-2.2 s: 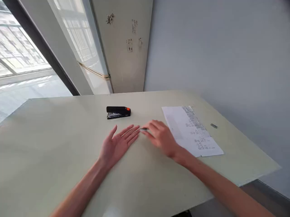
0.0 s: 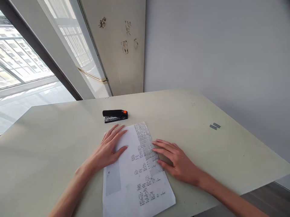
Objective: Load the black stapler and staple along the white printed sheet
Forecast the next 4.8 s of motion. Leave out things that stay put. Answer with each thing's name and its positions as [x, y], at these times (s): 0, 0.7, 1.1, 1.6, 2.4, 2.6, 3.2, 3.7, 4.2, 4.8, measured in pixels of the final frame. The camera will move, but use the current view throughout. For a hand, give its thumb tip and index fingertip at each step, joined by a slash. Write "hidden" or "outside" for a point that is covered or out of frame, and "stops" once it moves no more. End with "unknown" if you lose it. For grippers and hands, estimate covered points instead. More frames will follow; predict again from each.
black stapler with orange button: [115, 115] [115, 115] [119, 114] [164, 131] [164, 137] stops
white printed sheet: [134, 169] [117, 170] stops
short strip of staples: hidden hidden hidden [116, 111] [116, 111] [116, 111] [116, 111] [116, 111] [114, 110] [143, 135]
left hand: [128, 147]/[130, 132] [117, 118]/[114, 109] [121, 115]/[118, 112] [165, 135]/[161, 131] [128, 155]/[126, 135] [126, 155]/[126, 135] [156, 143]/[154, 137] [142, 148]/[142, 144] [116, 111]/[113, 111] [141, 137]/[142, 135]
right hand: [159, 162]/[151, 150] [153, 143]/[150, 145] [154, 139]/[151, 141] [176, 116]/[169, 121] [170, 121]/[165, 122] [171, 123]/[165, 125] [173, 122]/[166, 125] [171, 123]/[165, 130] stops

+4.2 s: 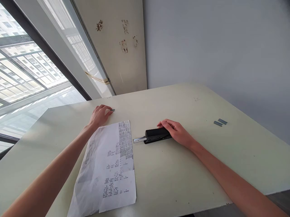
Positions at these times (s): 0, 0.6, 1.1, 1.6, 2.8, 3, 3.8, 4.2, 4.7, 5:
black stapler with orange button: [159, 135] [158, 135] [157, 135] [157, 135] [153, 143] [152, 146] [152, 147] [152, 148] stops
white printed sheet: [107, 167] [107, 167] [107, 167] [107, 167] [107, 167] [107, 167] [109, 164] [113, 179] [121, 170] [122, 170]
short strip of staples: [112, 110] [135, 133] [133, 138] [135, 138] hidden hidden hidden hidden hidden hidden
left hand: [114, 110]/[112, 111] [133, 135]/[135, 133] [132, 139]/[135, 138] [135, 140]/[137, 138] [144, 155]/[142, 147] [143, 151]/[142, 147] outside/[117, 172] outside/[127, 196] [117, 209]/[140, 188] [114, 211]/[143, 189]
right hand: [162, 121]/[158, 129] [163, 121]/[158, 129] [161, 121]/[157, 129] [161, 121]/[157, 130] [157, 127]/[152, 134] [154, 130]/[150, 136] [154, 132]/[154, 141] [154, 133]/[155, 144] stops

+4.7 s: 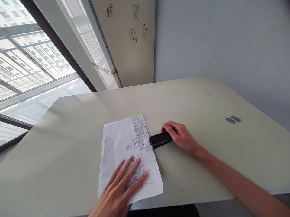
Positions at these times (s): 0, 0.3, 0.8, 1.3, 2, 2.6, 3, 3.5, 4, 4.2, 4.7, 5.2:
black stapler with orange button: [162, 139] [162, 139] [161, 142] [154, 146] [149, 147] [150, 146] [150, 147] [151, 147] [152, 145] [151, 146] [150, 146] [157, 140]
left hand: [125, 191]/[148, 175] [123, 193]/[151, 175] [145, 179]/[152, 157] [151, 174]/[158, 155] [151, 176]/[157, 152] [151, 175]/[157, 153] [151, 174]/[157, 150] [152, 174]/[157, 152] stops
right hand: [164, 124]/[163, 134] [163, 124]/[164, 135] [158, 125]/[156, 129] [139, 130]/[141, 127] [138, 131]/[139, 127] [140, 130]/[141, 127] [141, 130]/[141, 128] [142, 130]/[141, 128] [142, 128]/[142, 127] [142, 129]/[141, 127] [141, 130]/[142, 128] [140, 133]/[140, 126]

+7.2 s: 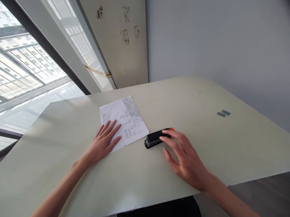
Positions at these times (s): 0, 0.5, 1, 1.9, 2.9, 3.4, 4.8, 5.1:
black stapler with orange button: [159, 137] [167, 147] [200, 126] [137, 120] [136, 125] [137, 126] [136, 128] [140, 121]
white printed sheet: [122, 122] [150, 110] [186, 112] [194, 125] stops
left hand: [119, 138]/[121, 124] [149, 119]/[150, 111] [188, 132]/[192, 124] [119, 124]/[120, 125] [126, 135]/[125, 126] [122, 131]/[122, 125] [121, 127]/[128, 123] [119, 126]/[122, 124]
right hand: [169, 151]/[160, 140] [172, 149]/[167, 143] [210, 132]/[205, 126] [140, 123]/[139, 118] [146, 116]/[141, 116] [142, 129]/[140, 125] [145, 130]/[134, 133] [148, 125]/[144, 124]

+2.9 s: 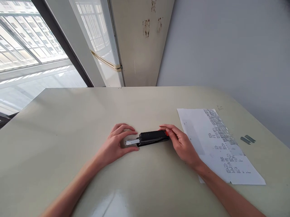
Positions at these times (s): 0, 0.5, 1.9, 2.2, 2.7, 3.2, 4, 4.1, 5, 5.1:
black stapler with orange button: [154, 137] [156, 140] [160, 146] [165, 137] [162, 135] [162, 136] [150, 123] [142, 119] [123, 108] [123, 108]
short strip of staples: [132, 142] [135, 139] hidden [134, 144] hidden hidden [121, 155] [122, 154] [123, 154] [124, 157]
left hand: [139, 148]/[139, 135] [135, 142]/[135, 133] [136, 138]/[144, 134] [133, 136]/[138, 134] [138, 144]/[134, 126] [148, 157]/[145, 131] [116, 132]/[126, 131] [115, 131]/[127, 131] [115, 131]/[130, 130] [117, 131]/[132, 131]
right hand: [168, 129]/[160, 127] [161, 144]/[160, 139] [169, 150]/[161, 156] [173, 143]/[172, 143] [164, 141]/[170, 136] [163, 143]/[170, 138] [148, 129]/[155, 125] [140, 124]/[147, 119] [125, 161]/[119, 152] [126, 164]/[115, 153]

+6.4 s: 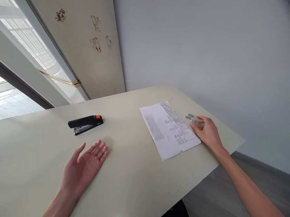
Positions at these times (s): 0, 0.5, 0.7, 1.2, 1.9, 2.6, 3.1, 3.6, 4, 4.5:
right hand: [191, 124]/[196, 118] [175, 157]/[171, 149] [170, 159]/[166, 151] [168, 156]/[167, 147] [162, 157]/[168, 142] [161, 158]/[167, 143] [160, 158]/[164, 146] stops

